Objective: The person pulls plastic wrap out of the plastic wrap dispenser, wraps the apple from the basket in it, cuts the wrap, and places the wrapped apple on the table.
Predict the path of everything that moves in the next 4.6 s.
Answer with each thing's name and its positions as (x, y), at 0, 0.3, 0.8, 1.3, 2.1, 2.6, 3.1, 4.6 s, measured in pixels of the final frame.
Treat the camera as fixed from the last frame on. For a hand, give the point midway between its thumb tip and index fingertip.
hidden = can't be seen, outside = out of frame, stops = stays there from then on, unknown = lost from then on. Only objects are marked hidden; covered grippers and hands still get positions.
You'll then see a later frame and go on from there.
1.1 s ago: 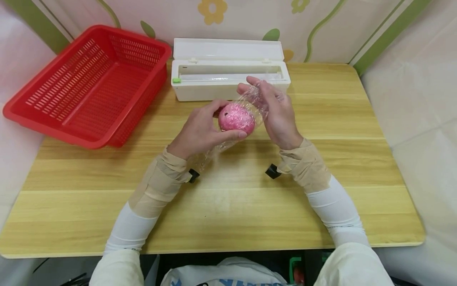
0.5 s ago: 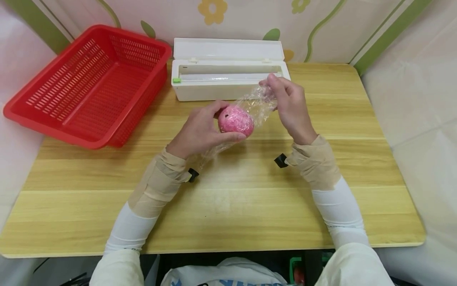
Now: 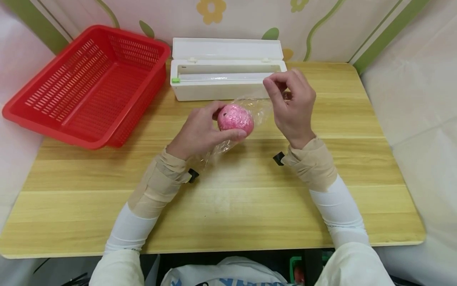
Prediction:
pink apple: (236, 120) (235, 118) (231, 115) (229, 114) (231, 109) (217, 97) (217, 95) (228, 112)
clear plastic wrap sheet: (237, 122) (231, 126) (227, 128) (224, 127) (227, 121) (218, 109) (217, 105) (230, 117)
left hand: (239, 121) (237, 117) (233, 114) (229, 114) (231, 112) (218, 100) (212, 95) (230, 115)
right hand: (267, 79) (259, 92) (235, 119) (228, 118) (229, 115) (219, 114) (212, 121) (234, 113)

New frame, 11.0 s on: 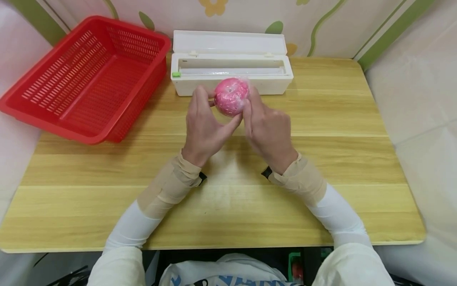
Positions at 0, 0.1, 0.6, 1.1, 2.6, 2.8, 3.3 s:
pink apple: (231, 96) (231, 96) (218, 81) (237, 96) (215, 86) (213, 86) hidden
clear plastic wrap sheet: (233, 96) (232, 96) (220, 79) (235, 94) (214, 85) (212, 85) hidden
left hand: (231, 102) (231, 104) (213, 86) (225, 91) (208, 81) (208, 81) unknown
right hand: (247, 94) (242, 96) (229, 104) (237, 87) (228, 98) (227, 97) unknown

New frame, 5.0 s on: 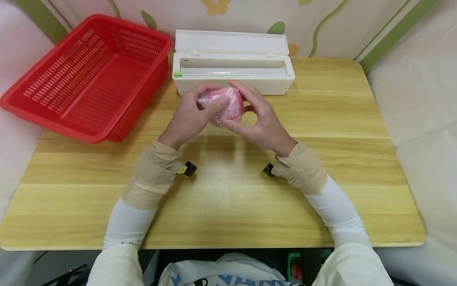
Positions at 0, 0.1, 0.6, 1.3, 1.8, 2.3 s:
pink apple: (226, 106) (227, 105) (241, 97) (228, 108) (230, 106) hidden
clear plastic wrap sheet: (224, 106) (225, 105) (239, 96) (228, 106) (230, 105) hidden
left hand: (226, 93) (227, 92) (229, 90) (230, 98) (229, 104) unknown
right hand: (227, 101) (227, 102) (233, 94) (229, 102) (232, 104) unknown

